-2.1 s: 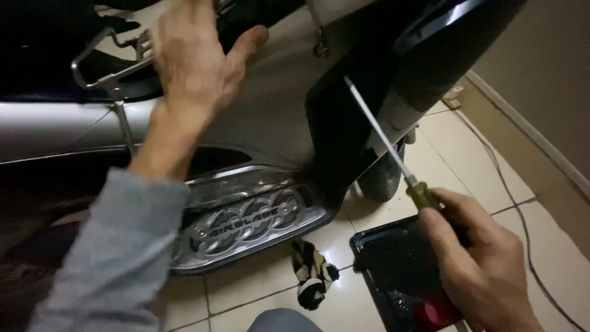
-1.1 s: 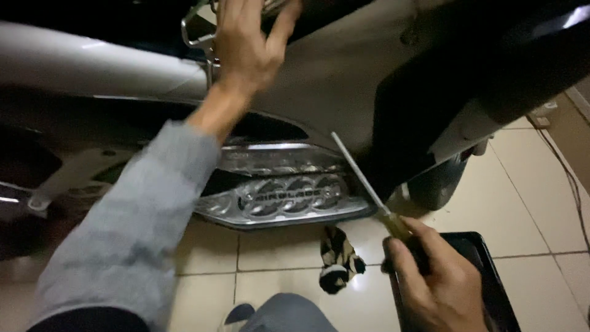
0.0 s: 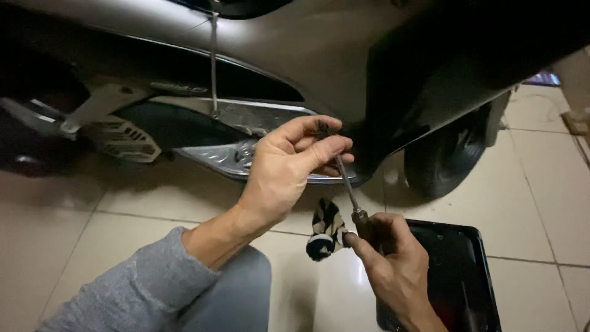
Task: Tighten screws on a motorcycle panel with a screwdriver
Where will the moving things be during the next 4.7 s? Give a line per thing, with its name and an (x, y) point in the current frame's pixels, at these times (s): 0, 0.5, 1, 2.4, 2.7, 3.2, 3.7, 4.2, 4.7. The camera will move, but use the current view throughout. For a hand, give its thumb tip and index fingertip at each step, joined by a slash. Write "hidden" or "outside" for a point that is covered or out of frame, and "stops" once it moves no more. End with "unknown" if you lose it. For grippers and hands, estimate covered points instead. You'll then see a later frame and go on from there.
screwdriver with green handle: (354, 203) (315, 185) (241, 204) (199, 177) (203, 178) (203, 171) (207, 172) (203, 172) (198, 169)
small metal screw: (322, 127) (262, 126) (223, 125) (209, 128) (211, 128) (199, 120) (201, 116) (197, 117) (189, 112)
left hand: (339, 144)/(339, 128) (286, 103)/(305, 115) (228, 139)/(243, 142) (209, 135)/(219, 132) (210, 136)/(220, 132) (210, 137)/(222, 131) (214, 142)/(220, 142) stops
right hand: (349, 239)/(366, 228) (315, 222)/(331, 213) (239, 240)/(257, 229) (180, 200)/(198, 188) (185, 203)/(201, 189) (189, 190)/(193, 175) (188, 197)/(208, 188) (184, 195)/(204, 184) (175, 183)/(190, 172)

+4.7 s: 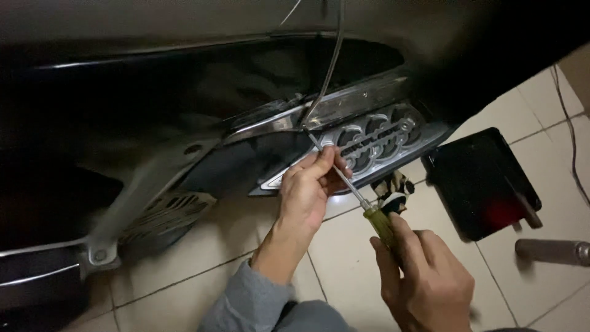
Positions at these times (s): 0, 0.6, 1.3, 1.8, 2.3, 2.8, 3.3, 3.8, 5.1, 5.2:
right hand: (372, 238)/(389, 214) (374, 237)/(382, 218) (390, 215)/(381, 227) (379, 221)/(364, 235) (374, 231)/(362, 227) (382, 221)/(368, 225) (373, 225)/(368, 216) (372, 229)/(369, 215) (387, 223)/(367, 226) (380, 226)/(374, 226)

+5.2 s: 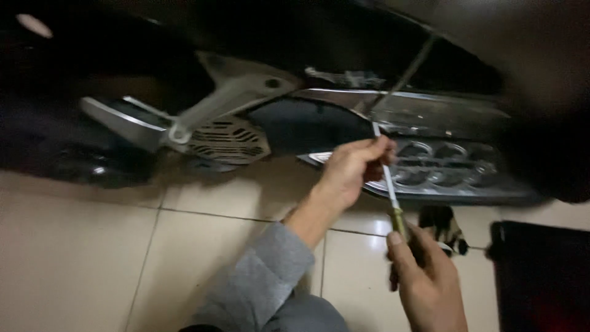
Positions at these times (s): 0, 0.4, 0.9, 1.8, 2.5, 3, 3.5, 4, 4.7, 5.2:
screwdriver with green handle: (395, 204) (394, 200) (391, 203) (384, 199) (384, 202) (384, 199) (384, 200) (386, 197) (376, 200) (387, 198)
small metal screw: (373, 120) (370, 114) (371, 116) (372, 114) (379, 114) (381, 114) (387, 115) (389, 116) (383, 115) (382, 115)
left hand: (387, 138)/(394, 145) (387, 136)/(395, 142) (380, 136)/(395, 145) (387, 132)/(392, 144) (384, 144)/(391, 150) (381, 140)/(391, 146) (385, 137)/(390, 145) (387, 135)/(389, 144) (379, 150)/(386, 158) (390, 150)/(393, 156)
right hand: (400, 233)/(394, 233) (402, 225)/(390, 217) (406, 223)/(378, 212) (389, 232)/(389, 217) (391, 230)/(380, 230) (386, 227)/(381, 222) (386, 234)/(386, 219) (393, 225)/(377, 218) (379, 232)/(369, 238) (393, 229)/(379, 231)

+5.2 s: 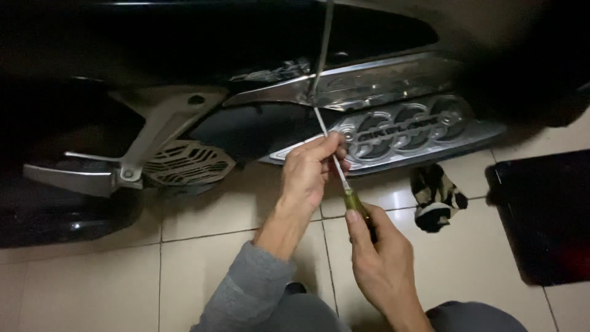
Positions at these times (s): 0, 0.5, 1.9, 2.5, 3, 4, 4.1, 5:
left hand: (336, 134)/(343, 139) (334, 133)/(341, 139) (340, 151)/(356, 158) (341, 150)/(353, 160) (323, 120)/(336, 128) (320, 121)/(341, 145) (325, 118)/(344, 148) (323, 120)/(350, 157)
right hand: (353, 212)/(345, 216) (358, 202)/(338, 215) (360, 212)/(356, 204) (352, 208)/(345, 217) (354, 213)/(359, 207) (352, 226)/(360, 216) (355, 229)/(360, 225) (367, 211)/(370, 241)

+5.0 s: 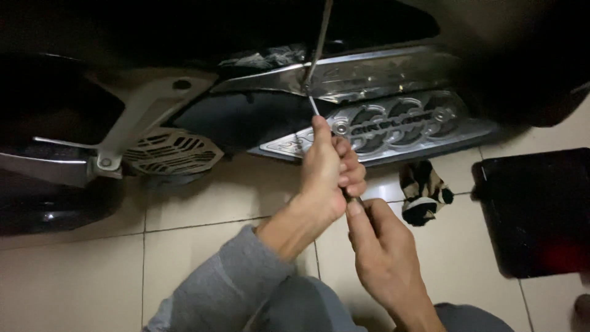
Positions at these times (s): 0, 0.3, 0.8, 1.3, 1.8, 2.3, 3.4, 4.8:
screwdriver with green handle: (340, 175) (342, 181) (377, 186) (371, 180) (369, 177) (365, 175) (368, 172) (366, 177)
left hand: (313, 113)/(339, 152) (313, 120)/(335, 143) (361, 134)/(365, 131) (361, 130)/(359, 135) (362, 126)/(355, 134) (358, 124)/(352, 133) (357, 129)/(349, 133) (357, 131)/(351, 139)
right hand: (354, 207)/(356, 236) (351, 208)/(358, 233) (386, 221)/(388, 227) (378, 208)/(380, 226) (377, 203)/(376, 220) (368, 203)/(379, 218) (378, 199)/(374, 206) (368, 205)/(375, 214)

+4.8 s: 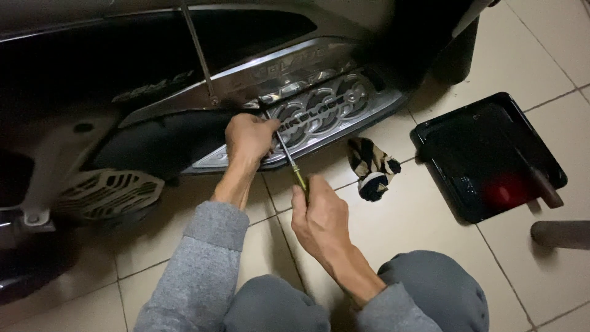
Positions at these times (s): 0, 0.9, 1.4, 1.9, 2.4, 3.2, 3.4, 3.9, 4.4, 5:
right hand: (297, 190)/(307, 197) (308, 177)/(301, 185) (301, 180)/(301, 191) (298, 183)/(300, 182) (295, 187)/(299, 187) (298, 178)/(295, 184) (291, 195)/(305, 186) (301, 180)/(297, 189) (305, 179)/(298, 190) (311, 180)/(305, 183)

